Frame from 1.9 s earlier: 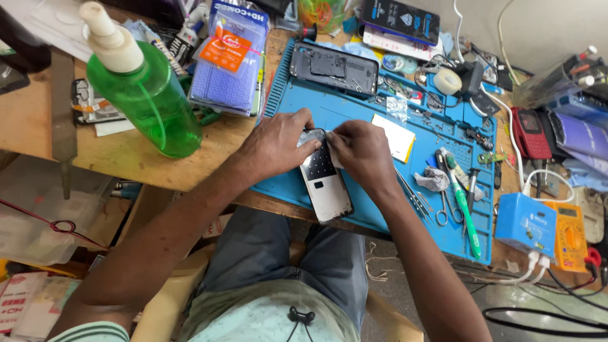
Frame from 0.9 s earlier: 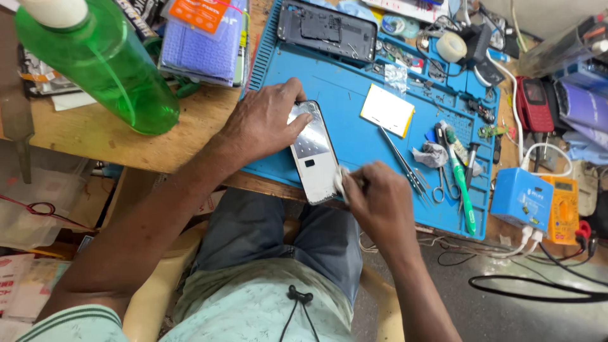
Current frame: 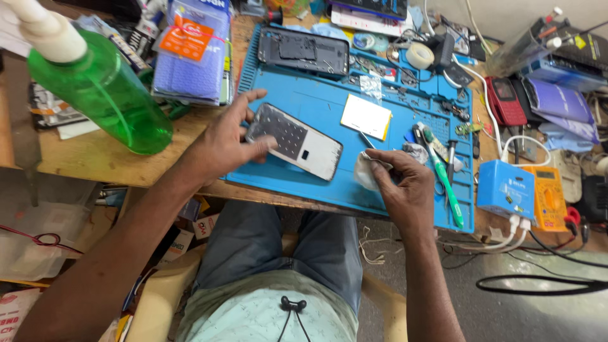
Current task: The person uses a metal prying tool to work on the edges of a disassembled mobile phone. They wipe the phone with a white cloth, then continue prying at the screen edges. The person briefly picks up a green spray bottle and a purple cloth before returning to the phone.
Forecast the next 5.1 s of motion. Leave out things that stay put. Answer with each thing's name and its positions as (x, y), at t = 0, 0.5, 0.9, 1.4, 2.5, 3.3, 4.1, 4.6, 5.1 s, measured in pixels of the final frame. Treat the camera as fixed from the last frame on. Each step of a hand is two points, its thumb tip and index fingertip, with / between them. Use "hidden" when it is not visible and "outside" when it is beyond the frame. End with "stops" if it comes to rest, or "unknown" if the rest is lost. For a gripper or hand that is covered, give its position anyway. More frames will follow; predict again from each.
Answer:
silver and black phone frame: (295, 142) (293, 150) (301, 154) (312, 160) (308, 165) (307, 163) (305, 166) (304, 170) (303, 173)
white wiping cloth: (367, 171) (283, 129) (426, 156) (437, 162) stops
long metal tweezers: (370, 143) (370, 143) (370, 143) (400, 161) (338, 185) (287, 181) (310, 165) (312, 167) (305, 125)
left hand: (273, 143)/(263, 95) (280, 171)/(271, 117) (282, 185)/(263, 128) (298, 201)/(298, 165) (287, 204)/(268, 130) (291, 210)/(263, 148) (291, 209)/(264, 149) (288, 211)/(273, 159) (291, 213)/(275, 159)
right hand: (372, 164)/(370, 150) (281, 121)/(284, 118) (435, 160)/(441, 138) (410, 186)/(408, 183) (330, 183)/(331, 167) (291, 181)/(292, 168) (309, 164)/(311, 156) (310, 163)/(312, 156) (297, 149)/(302, 142)

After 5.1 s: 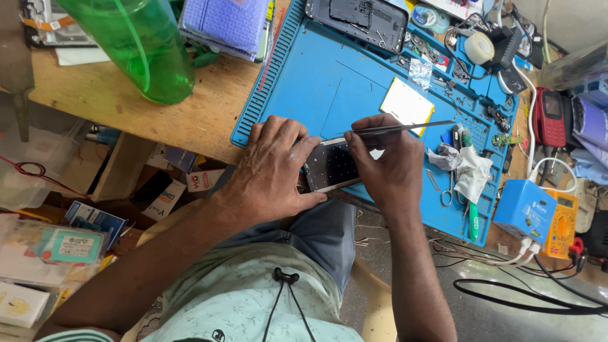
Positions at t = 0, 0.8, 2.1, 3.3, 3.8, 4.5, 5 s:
long metal tweezers: (401, 127) (379, 140) (425, 131) (376, 147) (369, 149) (354, 203) (363, 199)
left hand: (321, 201)/(316, 139) (320, 202)/(315, 142) (317, 203)/(315, 144) (320, 211)/(296, 116) (321, 210)/(299, 117) (318, 204)/(302, 119) (319, 205)/(303, 120)
right hand: (343, 133)/(351, 126) (344, 138)/(351, 131) (375, 131)/(382, 128) (323, 145)/(330, 143) (327, 146)/(335, 142) (321, 165)/(326, 164) (331, 160)/(337, 160)

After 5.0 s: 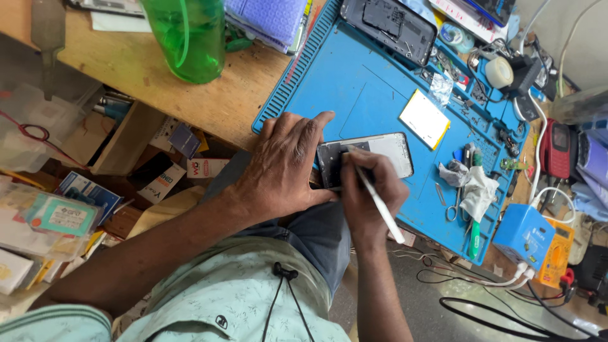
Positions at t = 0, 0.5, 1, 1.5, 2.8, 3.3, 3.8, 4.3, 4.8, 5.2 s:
long metal tweezers: (376, 198) (386, 192) (393, 192) (407, 189) (422, 184) (426, 183) (435, 178) (432, 178) (434, 178) (438, 170)
left hand: (332, 200)/(330, 112) (330, 200)/(332, 137) (332, 199)/(333, 138) (349, 196)/(350, 132) (349, 193)/(351, 136) stops
right hand: (348, 156)/(355, 157) (356, 156)/(362, 155) (365, 153)/(372, 152) (374, 150)/(380, 149) (398, 146)/(403, 147) (395, 145)/(400, 146) (402, 143)/(406, 143) (397, 143)/(402, 145) (403, 142)/(406, 143) (407, 140)/(412, 142)

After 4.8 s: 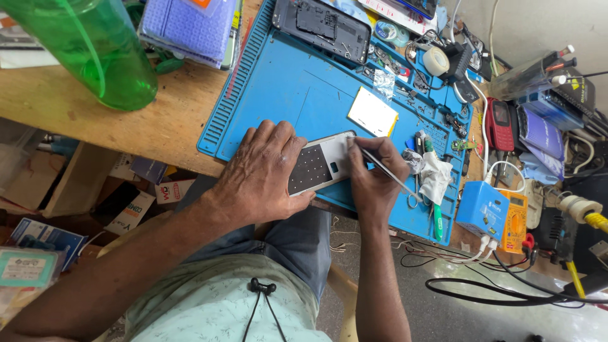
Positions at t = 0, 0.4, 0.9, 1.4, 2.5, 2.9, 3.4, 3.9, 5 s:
silver and black phone frame: (319, 162) (319, 163) (319, 162) (319, 162) (318, 162) (319, 162) (304, 157) (306, 156) (298, 151)
white wiping cloth: (435, 176) (435, 176) (435, 176) (435, 176) (435, 176) (435, 176) (437, 171) (383, 153) (364, 145)
long metal tweezers: (388, 171) (390, 163) (391, 165) (386, 171) (391, 166) (400, 164) (411, 165) stops
left hand: (306, 198)/(299, 145) (305, 197)/(298, 146) (305, 198)/(297, 147) (306, 198)/(295, 148) (305, 197)/(293, 148) (304, 196)/(293, 147) (274, 189)/(285, 118) (263, 186)/(266, 110) (258, 182)/(259, 118)
right hand: (352, 141)/(355, 141) (356, 139)/(360, 139) (357, 139)/(363, 139) (353, 140)/(357, 140) (359, 137)/(363, 138) (373, 137)/(377, 142) (436, 164)/(440, 167) (390, 144)/(390, 136) (366, 131)/(366, 127)

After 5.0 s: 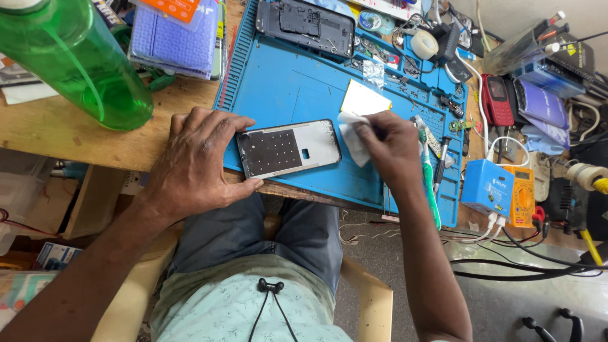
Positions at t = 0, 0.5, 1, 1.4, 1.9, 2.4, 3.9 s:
silver and black phone frame: (289, 149) (287, 149) (293, 147) (291, 150) (289, 143) (289, 138) (281, 136)
white wiping cloth: (354, 136) (332, 118) (353, 154) (358, 168) (365, 170) (301, 121) (314, 110)
left hand: (255, 184)/(247, 123) (255, 185)/(247, 123) (303, 126)/(301, 119) (327, 117)/(329, 117) (334, 109)/(341, 102) (259, 174)/(246, 101) (250, 172)/(233, 101)
right hand: (356, 123)/(355, 119) (331, 124)/(337, 124) (361, 164)/(357, 151) (352, 178)/(352, 162) (357, 174)/(355, 158) (309, 116)/(300, 108) (277, 170)/(313, 109)

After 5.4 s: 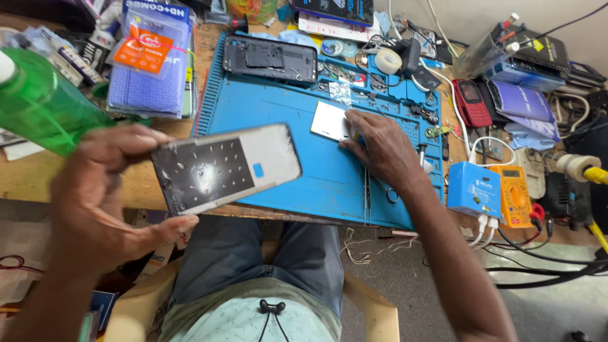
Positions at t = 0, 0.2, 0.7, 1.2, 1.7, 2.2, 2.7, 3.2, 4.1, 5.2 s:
silver and black phone frame: (228, 169) (227, 180) (257, 148) (260, 154) stops
white battery with yellow edges: (333, 123) (348, 107) (352, 142) (325, 143) (346, 154) stops
purple screen package bundle: (152, 62) (152, 62) (152, 62) (152, 62) (152, 62) (152, 62) (163, 44) (178, 71) (180, 75) (230, 78)
small orange parts packet: (143, 50) (143, 50) (143, 50) (143, 50) (143, 50) (143, 50) (153, 48) (180, 63) (132, 51) (291, 127)
left hand: (191, 221)/(147, 146) (186, 222)/(154, 157) (224, 178)/(214, 126) (305, 142)/(319, 140) (303, 149)/(318, 141) (280, 323)/(303, 301) (197, 94)/(141, 27) (198, 118)/(141, 58) (128, 101)/(182, 57) (163, 49)/(232, 41)
right hand: (345, 145)/(350, 115) (364, 125)/(358, 101) (385, 142)/(371, 125) (369, 149)/(376, 111) (356, 168)/(358, 158) (368, 143)/(372, 122) (305, 204)/(305, 180) (196, 96)/(193, 75) (163, 67)/(145, 55) (333, 123)/(323, 117)

